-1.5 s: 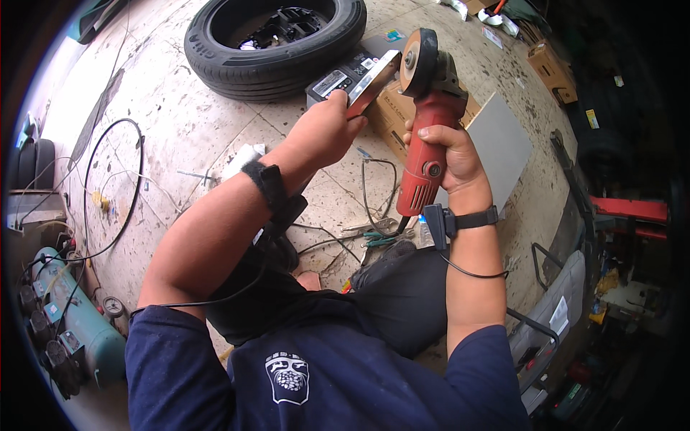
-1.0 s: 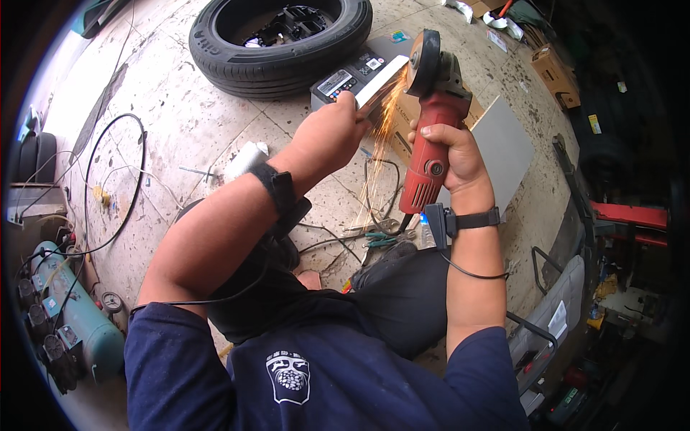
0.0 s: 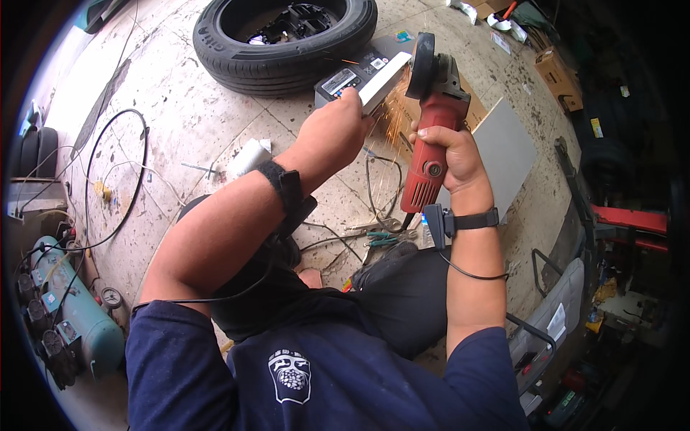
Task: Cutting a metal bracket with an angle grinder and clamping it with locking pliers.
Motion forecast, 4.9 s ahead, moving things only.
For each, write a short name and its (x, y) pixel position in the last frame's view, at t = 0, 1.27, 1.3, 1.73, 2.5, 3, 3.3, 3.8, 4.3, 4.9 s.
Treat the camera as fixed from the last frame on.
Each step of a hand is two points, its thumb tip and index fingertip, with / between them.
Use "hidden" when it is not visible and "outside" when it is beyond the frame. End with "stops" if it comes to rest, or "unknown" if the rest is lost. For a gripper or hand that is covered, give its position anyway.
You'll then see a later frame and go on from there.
red angle grinder: (437, 121) (444, 121) (447, 120) (467, 124) (466, 135) (466, 127) (450, 122) (444, 124) hidden hidden
long bent metal bracket: (364, 99) (362, 98) (361, 97) (364, 102) (417, 140) (418, 136) (416, 112) (338, 120) (337, 152) (332, 134)
left hand: (368, 122)/(347, 113) (372, 117)/(350, 110) (372, 116)/(350, 109) (383, 114)/(365, 116) (424, 184)/(426, 140) (442, 166)/(428, 140) (438, 122)/(422, 122) (353, 71)/(354, 86) (372, 61)/(372, 77) (358, 89)/(358, 96)
right hand: (424, 129)/(419, 119) (431, 130)/(427, 112) (434, 130)/(430, 111) (457, 128)/(448, 114) (472, 118)/(463, 115) (481, 110)/(468, 101) (457, 102)/(450, 101) (453, 102)/(449, 104) (449, 110)/(444, 112) (369, 228)/(368, 235)

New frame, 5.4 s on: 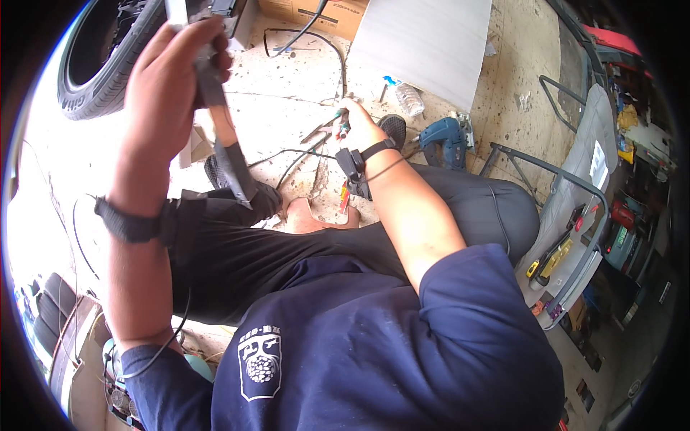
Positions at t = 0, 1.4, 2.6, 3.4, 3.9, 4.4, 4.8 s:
long bent metal bracket: (211, 86) (209, 14) (198, 8) (165, 57) (177, 13) (175, 4) (170, 8)
green-handled locking pliers: (343, 121) outside outside outside outside outside outside
left hand: (210, 22)/(217, 30) (241, 13)/(238, 21) (256, 5)/(251, 16) outside outside outside outside/(213, 6)
right hand: (337, 98)/(339, 111) (387, 12)/outside outside outside/(251, 7) outside outside outside

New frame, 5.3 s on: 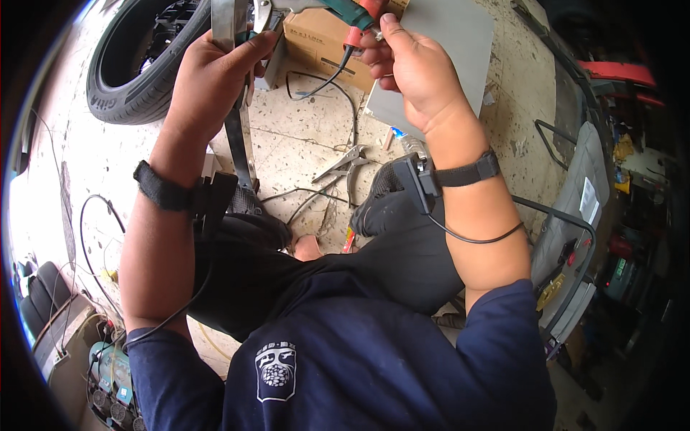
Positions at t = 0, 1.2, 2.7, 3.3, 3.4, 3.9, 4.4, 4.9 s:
long bent metal bracket: (229, 48) (224, 49) (269, 66) (241, 41) (242, 49) (244, 62) (247, 63) (237, 100)
green-handled locking pliers: (318, 6) (306, 0) (366, 52) (376, 61) (359, 77) (352, 92) (356, 104) (351, 128)
left hand: (272, 37)/(268, 51) (268, 38)/(265, 49) (307, 92)/(312, 71) (269, 42)/(269, 39) (267, 53)/(267, 43) (273, 71)/(273, 52) (257, 76)/(250, 47) (230, 113)/(241, 85)
right hand: (380, 18)/(365, 46) (378, 16)/(366, 45) (394, 18)/(339, 14) (384, 113)/(319, 56) (374, 144)/(308, 76) (351, 152)/(300, 86) (332, 134)/(315, 122) (340, 169)/(327, 160)

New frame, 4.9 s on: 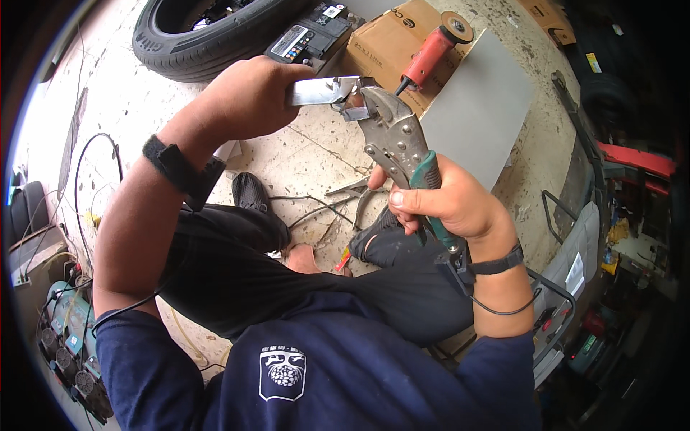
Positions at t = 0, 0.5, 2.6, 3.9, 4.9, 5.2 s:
long bent metal bracket: (300, 93) (292, 88) (281, 19) (283, 63) (202, 88) (301, 41)
green-handled locking pliers: (410, 159) (403, 158) (389, 126) (365, 105) (358, 87) (382, 68)
left hand: (290, 102)/(308, 80) (294, 106)/(306, 77) (298, 32)/(269, 28) (285, 68)/(283, 51) (279, 57)/(287, 51) (299, 59)/(303, 36)
right hand: (391, 194)/(376, 182) (384, 188)/(374, 172) (402, 144)/(350, 105) (365, 142)/(377, 111) (375, 115)/(382, 95) (373, 99)/(389, 68)

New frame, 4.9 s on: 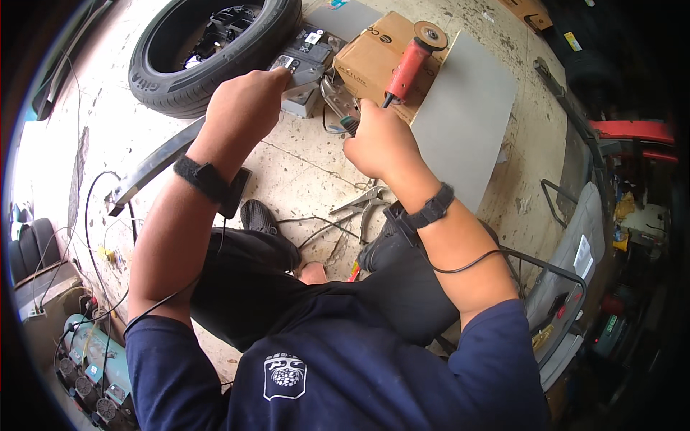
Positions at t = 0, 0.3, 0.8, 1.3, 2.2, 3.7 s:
long bent metal bracket: (205, 126) (288, 76) (281, 52) (303, 68) (300, 53) (267, 87)
green-handled locking pliers: (345, 111) (363, 92) (393, 109) (393, 105) (387, 93) (392, 134)
left hand: (270, 92)/(277, 85) (288, 92)/(290, 70) (277, 55)/(277, 44) (325, 85)/(324, 64) (312, 69)/(293, 57) (274, 91)/(275, 80)
right hand: (363, 135)/(368, 116) (358, 122)/(370, 91) (413, 114)/(336, 94) (382, 128)/(348, 87) (377, 121)/(375, 71) (385, 158)/(383, 135)

